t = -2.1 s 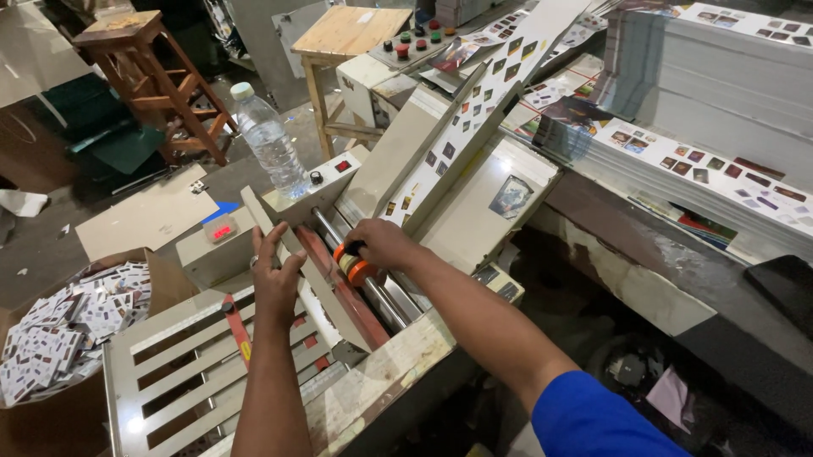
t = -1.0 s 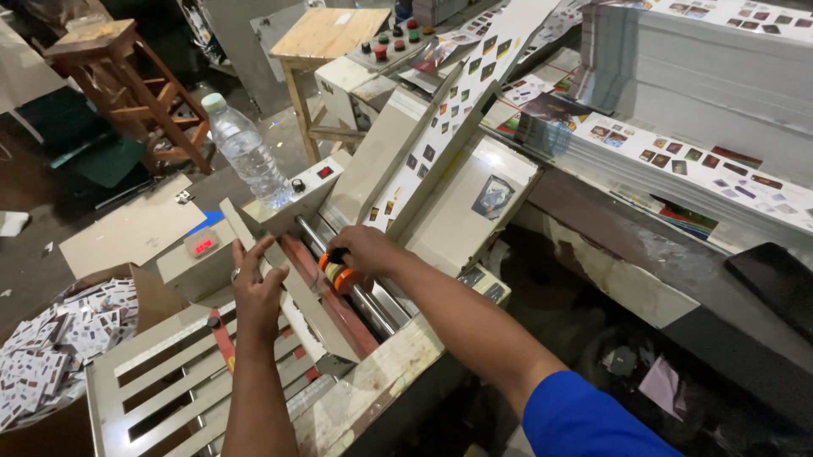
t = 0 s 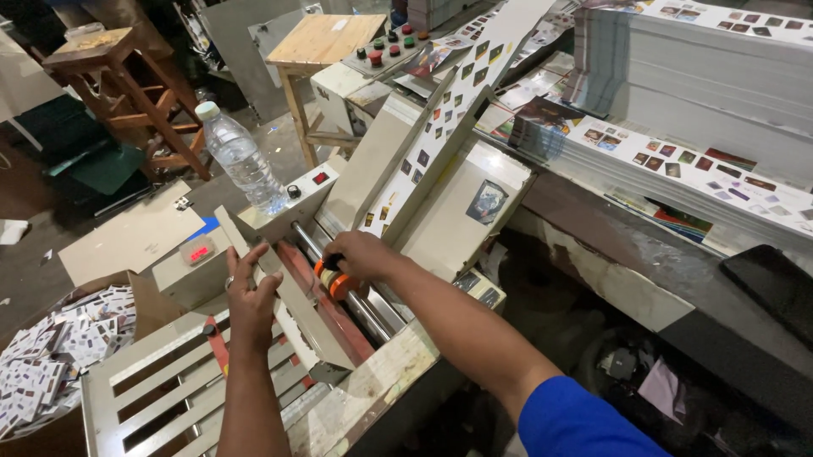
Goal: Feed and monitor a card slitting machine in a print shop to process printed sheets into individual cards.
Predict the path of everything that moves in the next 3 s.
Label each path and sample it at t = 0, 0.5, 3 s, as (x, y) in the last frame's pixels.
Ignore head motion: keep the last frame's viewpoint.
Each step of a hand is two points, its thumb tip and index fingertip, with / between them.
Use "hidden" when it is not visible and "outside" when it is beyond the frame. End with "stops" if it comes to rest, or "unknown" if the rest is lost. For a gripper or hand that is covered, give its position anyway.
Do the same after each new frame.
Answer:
right hand: (340, 264)/(326, 260) (340, 263)/(327, 261) (340, 282)/(325, 279)

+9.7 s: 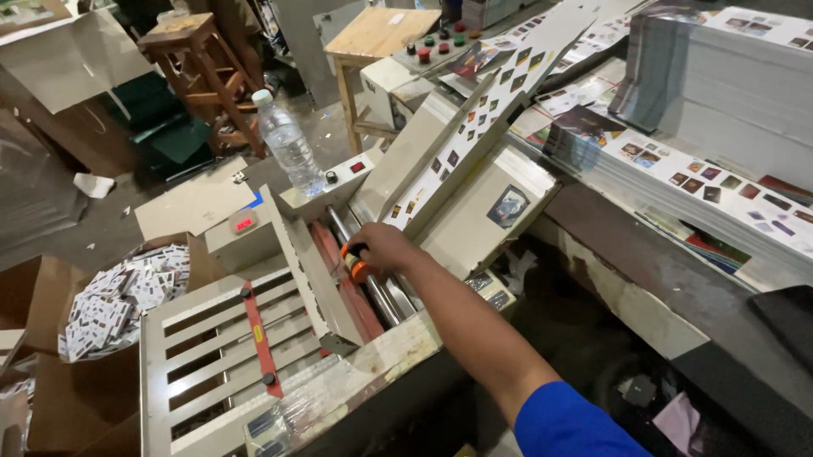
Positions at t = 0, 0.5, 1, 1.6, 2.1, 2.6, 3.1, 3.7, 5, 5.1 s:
right hand: (365, 253)/(351, 249) (367, 253)/(352, 250) (365, 253)/(351, 252) (363, 247)/(345, 235) (356, 248)/(347, 228) (361, 263)/(350, 254) (361, 261)/(349, 252) (378, 244)/(371, 240) (364, 257)/(352, 254) (361, 260)/(349, 255)

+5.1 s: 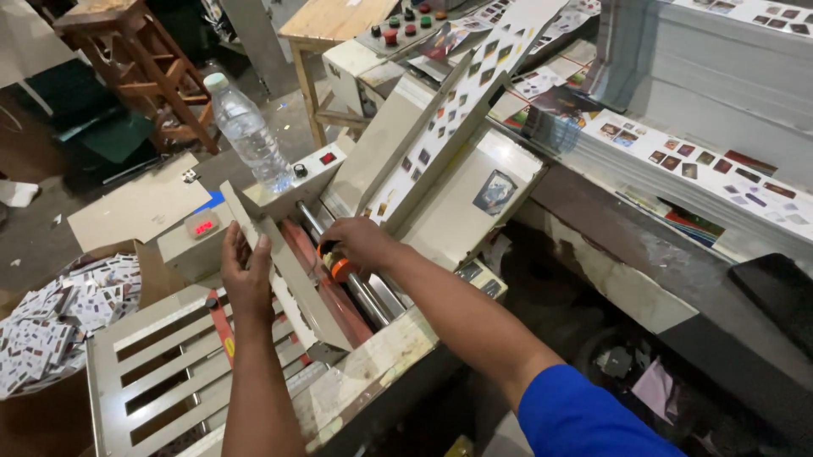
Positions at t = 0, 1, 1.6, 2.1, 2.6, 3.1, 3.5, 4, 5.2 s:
left hand: (268, 237)/(236, 224) (269, 244)/(249, 225) (270, 245)/(251, 227) (271, 247)/(250, 229) (274, 247)/(253, 230) (270, 246)/(250, 230) stops

